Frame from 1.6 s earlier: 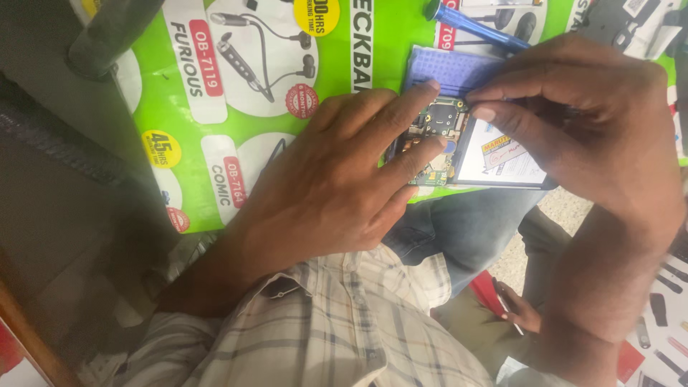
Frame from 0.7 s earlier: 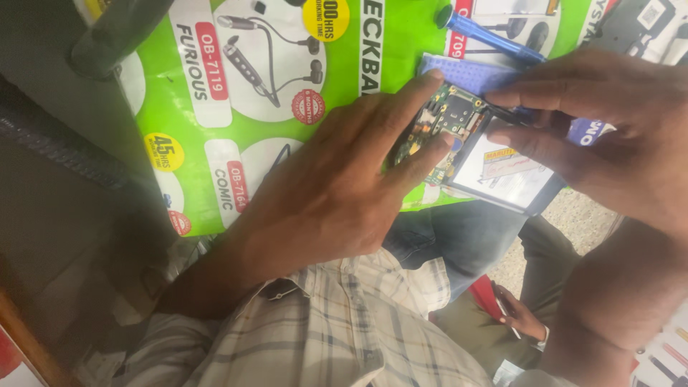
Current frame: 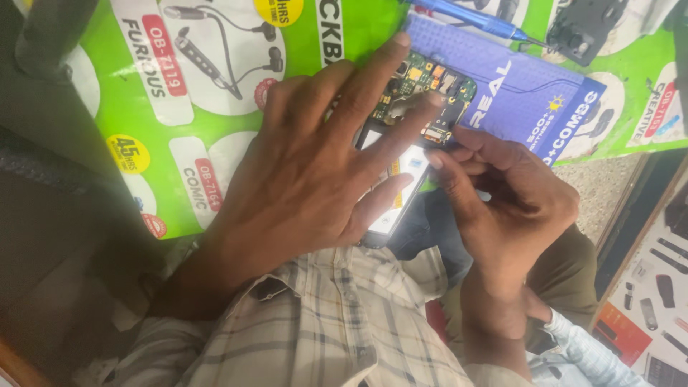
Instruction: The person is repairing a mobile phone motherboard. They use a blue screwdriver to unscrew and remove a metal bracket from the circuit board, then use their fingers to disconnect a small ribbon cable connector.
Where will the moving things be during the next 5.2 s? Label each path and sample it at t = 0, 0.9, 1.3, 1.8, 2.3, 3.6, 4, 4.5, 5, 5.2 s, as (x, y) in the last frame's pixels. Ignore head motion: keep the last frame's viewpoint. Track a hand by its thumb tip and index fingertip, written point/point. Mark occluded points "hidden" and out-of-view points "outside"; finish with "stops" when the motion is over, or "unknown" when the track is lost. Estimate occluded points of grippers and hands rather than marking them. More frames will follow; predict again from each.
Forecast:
left hand: (400, 187)/(425, 99) (392, 182)/(425, 125) (391, 177)/(422, 121) (395, 177)/(422, 121) (397, 173)/(418, 123) (391, 172)/(422, 119) (397, 177)/(420, 121) (396, 180)/(420, 124) (396, 179)/(418, 124) (385, 175)/(416, 124)
right hand: (440, 155)/(462, 138) (448, 150)/(463, 137) (447, 151)/(461, 136) (448, 149)/(462, 135) (452, 156)/(465, 136) (455, 153)/(461, 136) (459, 167)/(456, 140) (467, 165)/(462, 133) (465, 166)/(454, 136) (461, 174)/(451, 141)

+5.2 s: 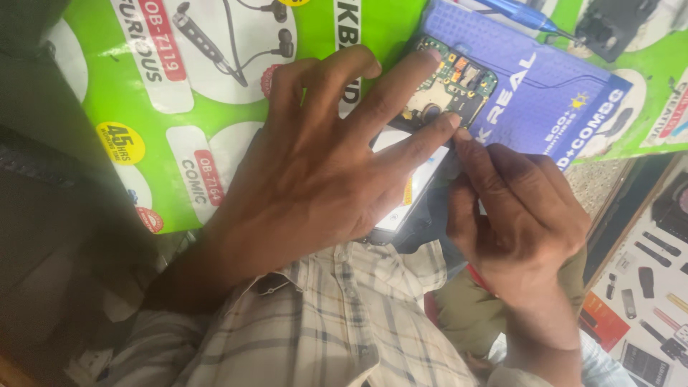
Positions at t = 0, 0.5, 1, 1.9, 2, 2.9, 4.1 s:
right hand: (473, 175)/(466, 141) (474, 152)/(489, 136) (458, 159)/(476, 151) (462, 142)/(476, 129) (468, 140)/(476, 134) (463, 157)/(476, 142) (458, 144)/(486, 133)

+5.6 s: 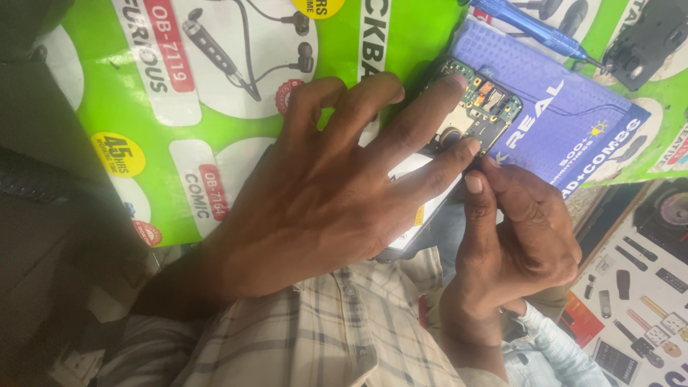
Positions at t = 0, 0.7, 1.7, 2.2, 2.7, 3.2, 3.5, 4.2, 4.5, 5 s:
opened smartphone with exposed motherboard: (442, 159) (439, 157) (438, 158) (437, 161) (440, 160) (441, 165) (441, 160) (446, 171) (456, 176) (450, 167)
left hand: (419, 190)/(449, 146) (421, 187)/(455, 138) (418, 194)/(451, 145) (415, 195)/(443, 153) (412, 193)/(446, 151) (417, 197)/(455, 150) (416, 193)/(457, 147) (417, 187)/(462, 159) (415, 194)/(468, 166) (422, 198)/(466, 168)
right hand: (474, 175)/(487, 167) (476, 173)/(486, 162) (482, 162)/(488, 156) (482, 169)/(489, 161) (491, 165)/(492, 157) (502, 179)/(503, 167) (479, 184)/(487, 168) (445, 231)/(449, 223) (473, 192)/(484, 186) (474, 172)/(532, 184)

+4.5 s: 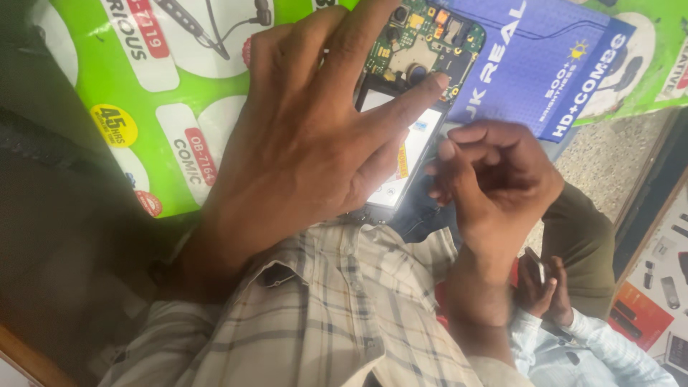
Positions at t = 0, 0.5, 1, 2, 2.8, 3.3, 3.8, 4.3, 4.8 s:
opened smartphone with exposed motherboard: (413, 110) (413, 111) (400, 114) (425, 125) (481, 77) (470, 66) stops
left hand: (382, 138)/(418, 95) (389, 141)/(418, 97) (382, 134)/(414, 82) (399, 165)/(430, 79) (401, 134)/(427, 49) (397, 131)/(418, 40) stops
right hand: (450, 143)/(460, 137) (444, 120)/(500, 120) (535, 275)/(510, 227) (403, 216)/(487, 171) (472, 153)/(495, 111) (426, 129)/(431, 98) (424, 129)/(439, 94) (426, 109)/(434, 84) (445, 109)/(438, 90)

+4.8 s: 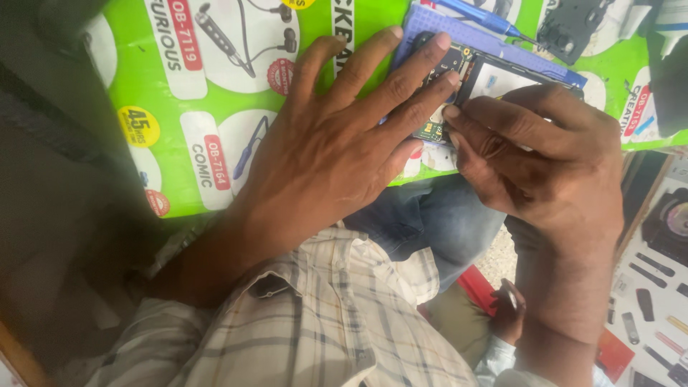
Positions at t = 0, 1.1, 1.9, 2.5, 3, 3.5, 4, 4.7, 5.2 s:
opened smartphone with exposed motherboard: (489, 101) (499, 96) (498, 100) (498, 101) (501, 119) (482, 134) (510, 122) (482, 113) (486, 101)
black motherboard cover: (572, 26) (572, 26) (572, 26) (572, 26) (572, 26) (558, 29) (594, 26) (556, 66) (552, 75)
left hand: (419, 150)/(441, 76) (412, 164)/(446, 130) (408, 160)/(440, 133) (416, 150)/(435, 85) (418, 164)/(435, 106) (407, 173)/(423, 133) (428, 156)/(455, 114) (408, 141)/(467, 31) (415, 138)/(447, 84)
right hand: (462, 135)/(458, 119) (466, 128)/(468, 108) (488, 127)/(479, 108) (489, 137)/(478, 119) (487, 170)/(485, 146) (557, 84)/(576, 47) (577, 82)/(631, 25) (529, 120)/(585, 57) (526, 117)/(574, 66)

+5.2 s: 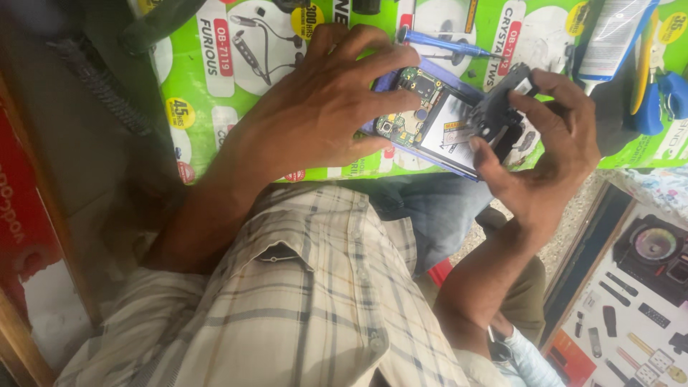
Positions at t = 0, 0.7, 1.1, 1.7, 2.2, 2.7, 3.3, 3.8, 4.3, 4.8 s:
opened smartphone with exposed motherboard: (441, 123) (453, 125) (457, 134) (461, 141) (457, 136) (452, 125) stops
blue screwdriver: (449, 45) (449, 45) (451, 52) (656, 148) (635, 160) (514, 126) (502, 104) (498, 106) (500, 114) (499, 115)
black motherboard cover: (499, 106) (580, 32) (557, 54) stops
left hand: (386, 149)/(410, 107) (390, 155)/(404, 113) (401, 162)/(418, 119) (394, 170)/(411, 130) (396, 166)/(414, 125) (395, 165)/(396, 130) (398, 156)/(396, 141) (396, 164)/(408, 139) (393, 156)/(403, 141) (392, 153)/(393, 143)
right hand: (477, 139)/(515, 101) (562, 95)/(599, 55) (479, 72)/(484, 53) (645, 142)/outside (607, 141)/outside (474, 124)/(582, 126) (459, 111)/(556, 103) (457, 112)/(553, 105) (460, 121)/(556, 114) (460, 120)/(555, 112)

